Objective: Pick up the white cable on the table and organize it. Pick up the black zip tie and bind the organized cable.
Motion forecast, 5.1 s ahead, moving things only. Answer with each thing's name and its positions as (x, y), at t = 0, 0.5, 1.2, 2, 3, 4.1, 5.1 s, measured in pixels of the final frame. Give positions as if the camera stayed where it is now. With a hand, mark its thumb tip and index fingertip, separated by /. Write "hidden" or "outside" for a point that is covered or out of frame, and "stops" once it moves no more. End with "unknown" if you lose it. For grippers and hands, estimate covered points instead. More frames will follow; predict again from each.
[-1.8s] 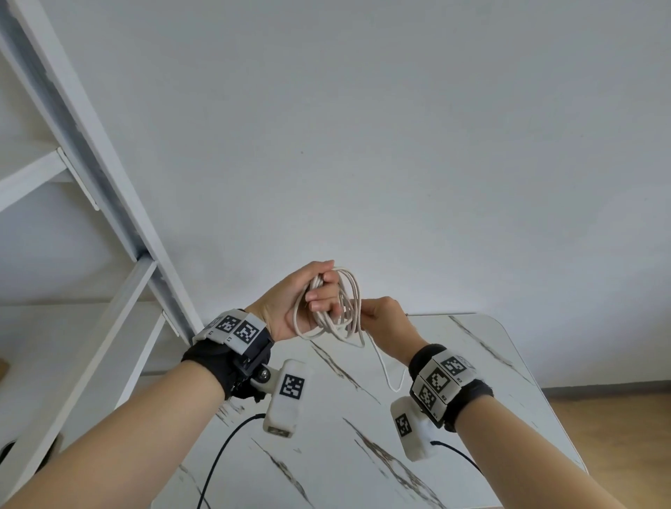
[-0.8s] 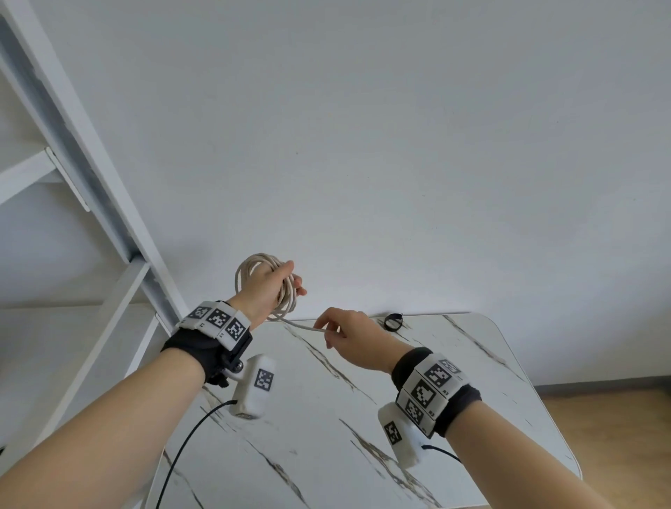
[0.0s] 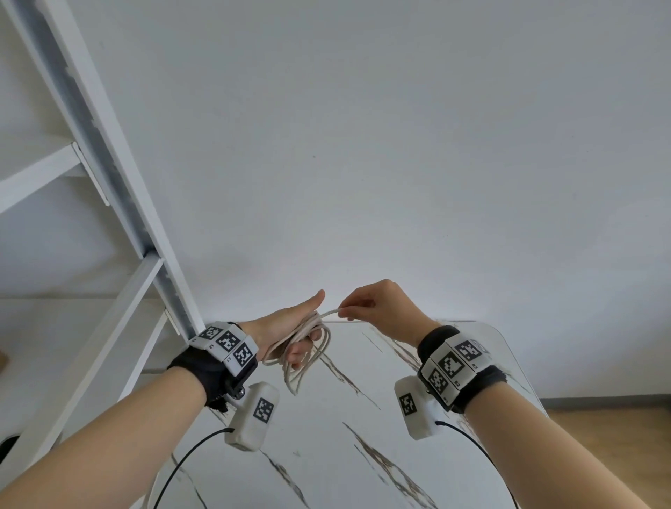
white cable: (302, 349) (316, 325) (317, 303) (308, 317) (315, 344) (328, 370) (361, 331)
left hand: (329, 291)/(313, 338) (324, 285)/(306, 300) (315, 277)/(299, 290) (309, 303)/(286, 317) (301, 338)/(304, 335) (325, 329)/(321, 345) (358, 309)/(361, 325)
right hand: (341, 311)/(340, 312) (348, 312)/(341, 319) (334, 310)/(320, 317) (311, 310)/(304, 318) (317, 301)/(336, 324) (334, 325)/(334, 345) (402, 338)/(397, 333)

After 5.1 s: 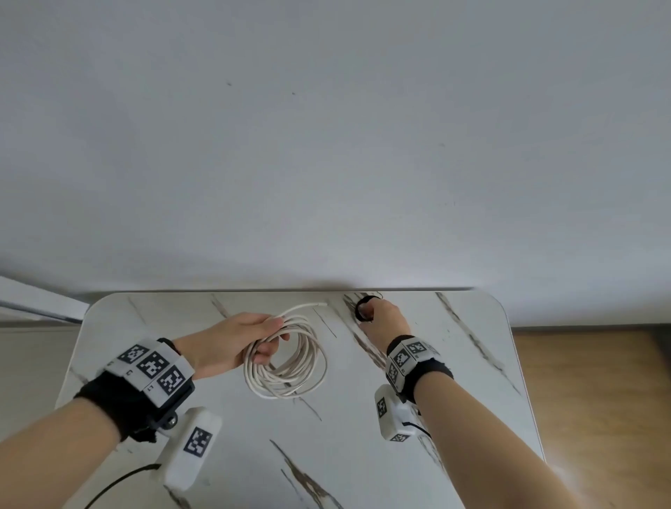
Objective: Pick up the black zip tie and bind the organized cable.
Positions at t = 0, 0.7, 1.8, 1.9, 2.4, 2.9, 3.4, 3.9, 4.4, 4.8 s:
white cable: (286, 356) (264, 388) outside outside (131, 499) (133, 492) outside outside outside outside
black cable tie strap: (364, 307) (334, 317) (127, 488) (130, 485) (146, 486) (131, 453) (153, 478) (152, 470) (169, 452) (176, 448)
left hand: (285, 317)/(290, 340) (258, 343)/(265, 367) (108, 429)/(122, 480) (116, 426)/(124, 482) (131, 419)/(133, 465) (120, 413)/(115, 456) (141, 421)/(125, 479) (153, 422)/(147, 483) (161, 430)/(128, 466) (156, 443)/(109, 481)
right hand: (366, 321)/(361, 309) (335, 320)/(327, 314) (147, 488)/outside (146, 491)/(138, 508) (114, 507)/(173, 456) (121, 469)/(127, 436) (139, 457)/(144, 437) (151, 500)/(151, 444) (158, 479)/(164, 429) (169, 467)/(172, 423)

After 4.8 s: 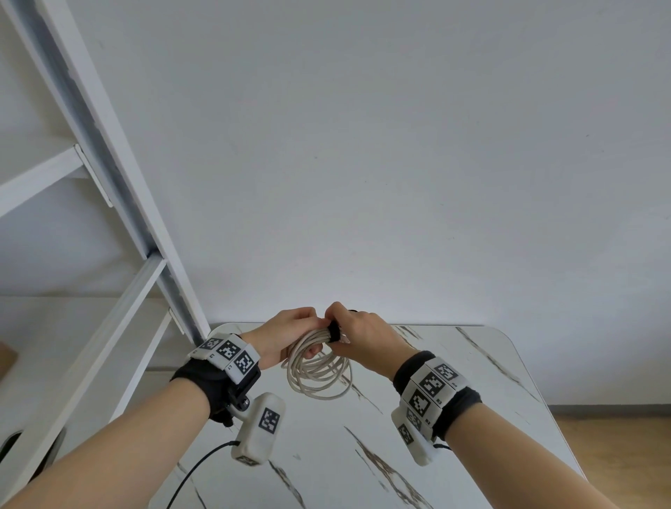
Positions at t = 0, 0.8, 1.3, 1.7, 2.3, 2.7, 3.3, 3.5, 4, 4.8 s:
white cable: (319, 364) (314, 373) (310, 375) (311, 387) (312, 398) (303, 382) (304, 348) (309, 348) (307, 348) (315, 362)
black cable tie strap: (334, 331) (329, 339) (324, 350) (325, 364) (327, 356) (318, 343) (307, 320) (311, 321) (311, 330) (323, 329)
left hand: (330, 320)/(314, 329) (325, 329)/(322, 337) (322, 335)/(315, 341) (323, 346)/(319, 349) (324, 356)/(321, 358) (313, 347)/(308, 349) (299, 311)/(297, 313) (304, 312)/(305, 316) (310, 313)/(302, 313) (317, 322)/(313, 324)
right hand: (333, 337)/(332, 319) (317, 349)/(328, 322) (336, 317)/(332, 322) (323, 350)/(322, 357) (325, 330)/(328, 331) (324, 317)/(322, 317) (312, 339)/(307, 339) (316, 339)/(312, 340) (322, 327)/(318, 328) (317, 335)/(321, 323)

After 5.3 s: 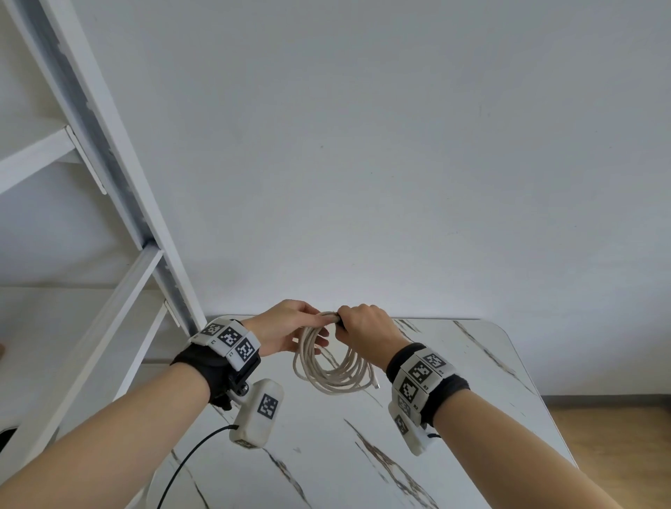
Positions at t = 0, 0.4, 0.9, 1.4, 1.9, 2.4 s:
white cable: (333, 355) (340, 353) (327, 331) (328, 351) (331, 365) (329, 365)
black cable tie strap: (340, 320) (354, 322) (338, 305) (341, 331) (344, 347) (341, 349)
left hand: (334, 322)/(326, 323) (332, 366)/(330, 343) (317, 334)/(315, 323) (314, 350)/(314, 343) (310, 350)/(319, 354) (317, 360)/(322, 356)
right hand: (344, 327)/(352, 329) (353, 325)/(362, 330) (350, 341)/(344, 310) (347, 365)/(347, 339) (348, 378)/(351, 358) (349, 371)/(348, 363)

